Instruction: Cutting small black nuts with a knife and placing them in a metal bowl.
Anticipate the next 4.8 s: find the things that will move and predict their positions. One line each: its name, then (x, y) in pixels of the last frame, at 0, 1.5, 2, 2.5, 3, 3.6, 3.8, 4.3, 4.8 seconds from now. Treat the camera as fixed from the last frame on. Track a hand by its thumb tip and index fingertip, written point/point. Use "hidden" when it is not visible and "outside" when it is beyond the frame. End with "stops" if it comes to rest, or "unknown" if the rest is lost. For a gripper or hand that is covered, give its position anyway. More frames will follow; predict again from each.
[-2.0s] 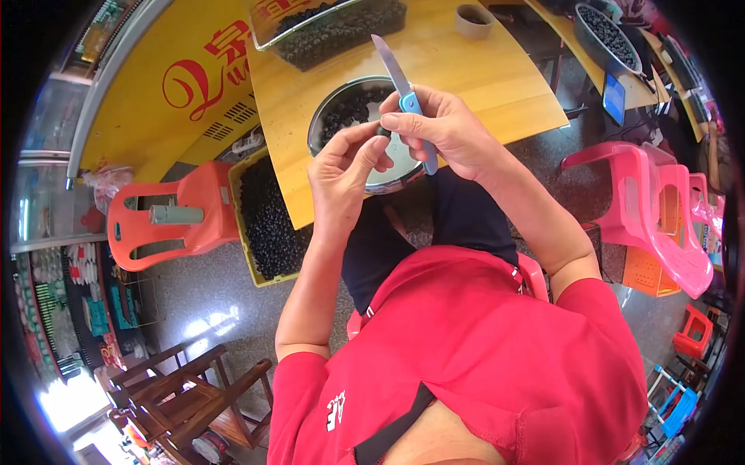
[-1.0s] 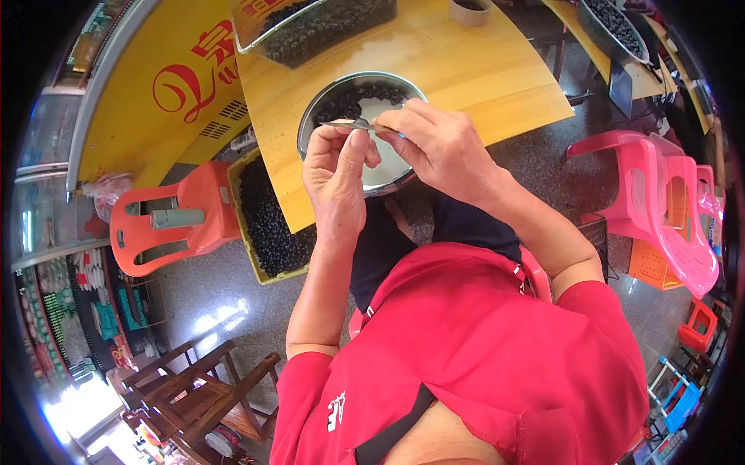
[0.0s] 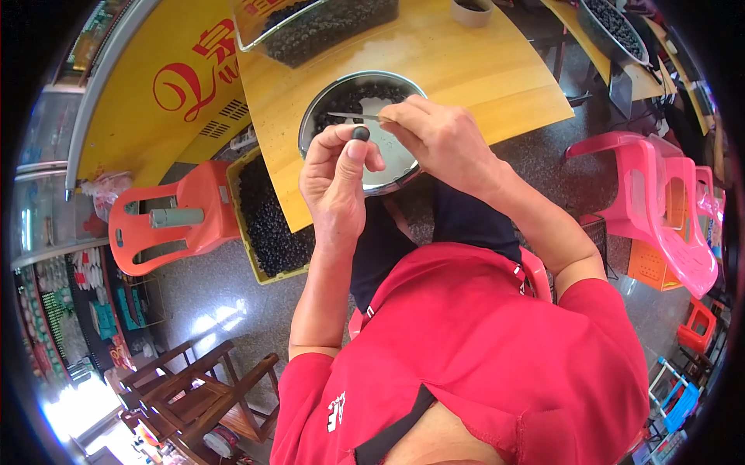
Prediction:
blue-handled knife: (381, 119) (445, 94) (440, 101) (414, 112) (416, 108) (393, 131) (393, 130) (389, 128) (385, 130)
small black nut: hidden hidden (378, 110) (381, 125) (386, 131) (371, 136) (371, 134) (368, 134) (365, 136)
left hand: (355, 144)/(360, 133) (338, 107)/(346, 106) (379, 119)/(368, 109) (387, 135)/(373, 123) (386, 138)/(386, 128) (369, 139)/(369, 134) (369, 137)/(369, 137) (366, 141)/(364, 133) (365, 141)/(362, 134)
right hand: (394, 127)/(391, 116) (426, 94)/(417, 112) (421, 105)/(412, 113) (397, 111)/(391, 125) (397, 124)/(395, 129) (397, 135)/(392, 124) stops

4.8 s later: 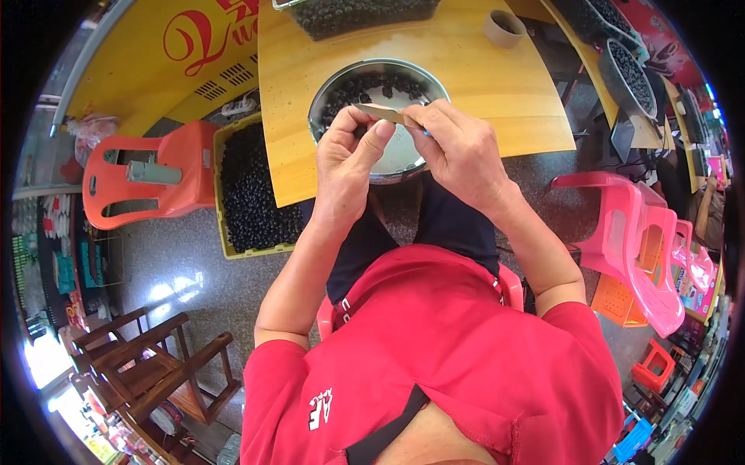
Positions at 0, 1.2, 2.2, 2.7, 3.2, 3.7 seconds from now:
blue-handled knife: (407, 120) (495, 98) (459, 108) (440, 109) (411, 125) (410, 124)
small black nut: hidden hidden (419, 115) (399, 119) (390, 116) (392, 118)
left hand: (388, 125)/(384, 118) (368, 80)/(383, 84) (418, 124)/(420, 112) (400, 133)/(396, 121) (388, 125)/(389, 116) (387, 126)/(388, 119)
right hand: (418, 127)/(413, 114) (481, 95)/(466, 102) (437, 110)/(425, 103) (418, 114)/(410, 112) (414, 132)/(418, 122) (418, 129)/(419, 120)

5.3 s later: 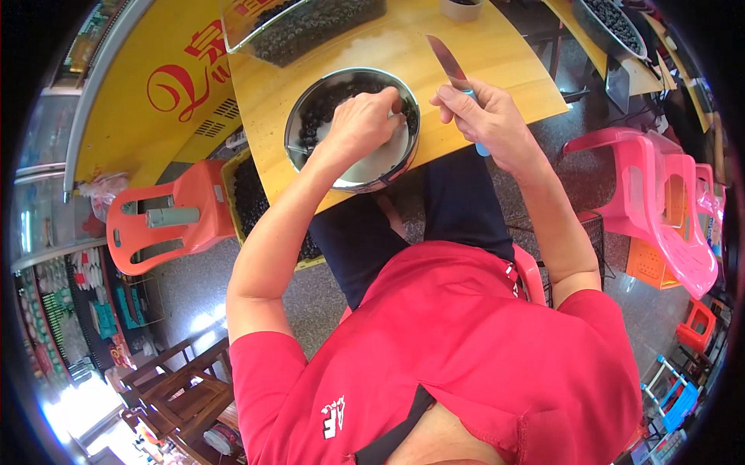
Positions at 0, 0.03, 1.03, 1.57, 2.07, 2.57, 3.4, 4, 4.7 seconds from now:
blue-handled knife: (464, 90) (464, 89) (420, 106) (414, 105) (411, 106) (404, 107) (401, 108) (387, 128) (385, 115)
small black nut: hidden hidden (382, 115) (378, 130) (376, 131) (366, 129) (370, 138) (357, 134) (334, 141)
left hand: (401, 114)/(398, 105) (399, 114)/(396, 104) (393, 127)/(378, 111) (380, 140)/(378, 123) (372, 142)/(372, 131) (361, 137)/(364, 127) (365, 144)/(366, 132) (353, 143)/(354, 130) (328, 153)/(329, 138)
right hand: (445, 91)/(434, 100) (444, 91)/(433, 100) (398, 112)/(387, 109) (388, 121)/(388, 125) (384, 124)/(382, 124) (376, 128)/(375, 122) (375, 125)/(372, 124) (380, 130)/(381, 119) (393, 128)/(393, 119)

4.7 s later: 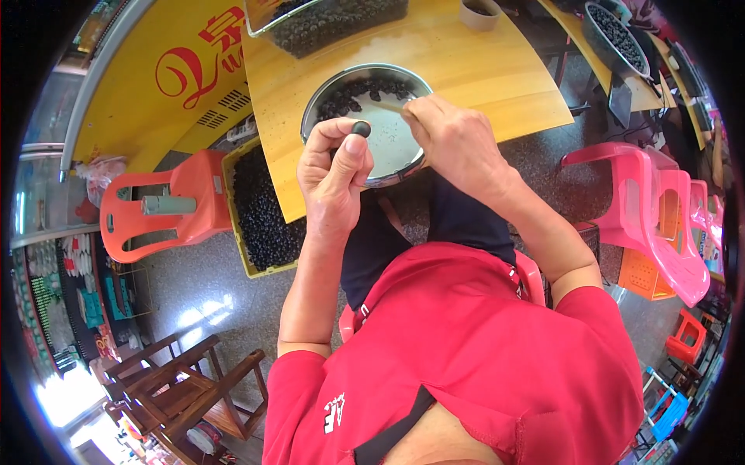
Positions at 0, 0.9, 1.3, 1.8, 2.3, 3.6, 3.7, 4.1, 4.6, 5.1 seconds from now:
blue-handled knife: (407, 110) (438, 95) (477, 97) (483, 103) (488, 120) (410, 115) (411, 113) (409, 109) (407, 110) (389, 123)
small black nut: hidden hidden hidden hidden hidden (377, 134) (378, 132) (381, 129) (373, 109) (374, 119)
left hand: (355, 139)/(355, 125) (239, 185)/(238, 183) (236, 203)/(255, 208) (386, 127)/(394, 118) (412, 135)/(415, 129) (377, 144)/(371, 131) (377, 141)/(373, 129) (379, 137)/(378, 127) (373, 118)/(372, 112) (374, 128)/(372, 123)
right hand: (414, 124)/(415, 116) (425, 93)/(413, 110) (463, 88)/(452, 101) (470, 101)/(460, 113) (473, 118)/(463, 130) (386, 127)/(388, 134) (386, 126)/(389, 131) (387, 121)/(390, 125) (402, 118)/(402, 106) (400, 129)/(399, 120)

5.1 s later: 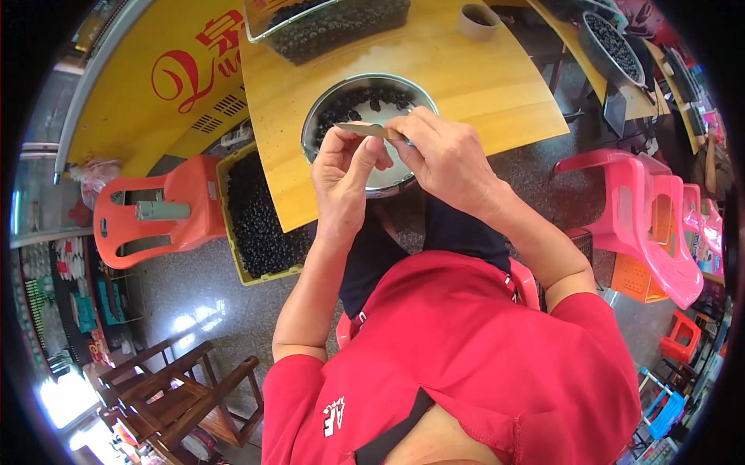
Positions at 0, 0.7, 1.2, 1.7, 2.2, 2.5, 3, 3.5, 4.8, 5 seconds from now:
blue-handled knife: (390, 134) (407, 119) (420, 113) (481, 102) (469, 105) (445, 110) (410, 101) (412, 107) (402, 124) (401, 125)
small black nut: hidden hidden hidden hidden hidden (395, 122) (383, 122) (378, 133) (380, 121) (380, 120)
left hand: (375, 139)/(373, 133) (372, 145)/(369, 131) (375, 144)/(375, 129) (394, 111)/(394, 101) (394, 116)/(394, 105) (391, 126)/(390, 113) (380, 133)/(374, 118) (376, 137)/(374, 125) (380, 131)/(372, 119) (380, 130)/(375, 121)
right hand: (401, 140)/(401, 131) (389, 131)/(392, 128) (398, 117)/(393, 125) (461, 100)/(453, 107) (452, 106)/(444, 114) (428, 114)/(421, 120) (386, 109)/(386, 116) (386, 123)/(386, 127) (412, 130)/(411, 121) (410, 130)/(410, 122)

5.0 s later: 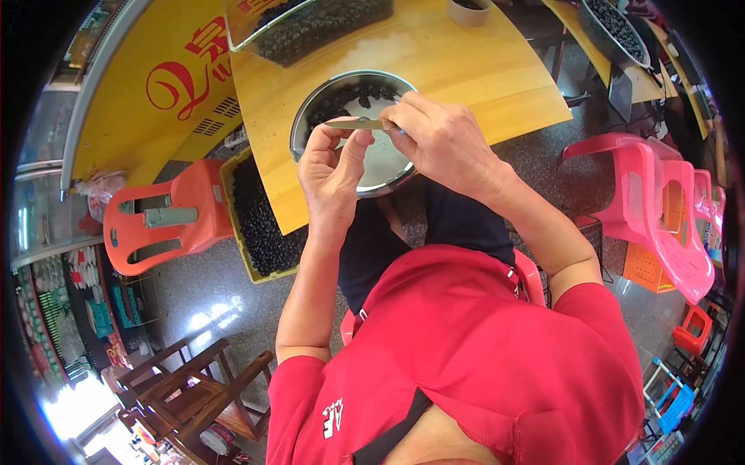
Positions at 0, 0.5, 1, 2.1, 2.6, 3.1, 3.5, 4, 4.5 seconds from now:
blue-handled knife: (387, 124) (395, 116) (398, 117) (382, 129) (386, 117) (398, 120) (444, 92) (448, 100) (416, 109)
small black nut: (363, 122) (362, 138) (363, 141) (360, 126) (352, 133) (364, 145) hidden hidden hidden
left hand: (364, 133)/(358, 123) (359, 148)/(357, 136) (365, 153)/(360, 135) (354, 134)/(355, 123) (344, 141)/(348, 129) (359, 152)/(357, 138) (346, 100)/(348, 106) (377, 106)/(364, 102) (396, 141)/(381, 124)
right hand: (396, 129)/(395, 120) (401, 123)/(403, 115) (372, 134)/(371, 139) (391, 133)/(391, 123) (387, 124)/(393, 118) (375, 130)/(373, 137) (420, 95)/(412, 108) (425, 100)/(418, 114) (393, 122)/(388, 127)

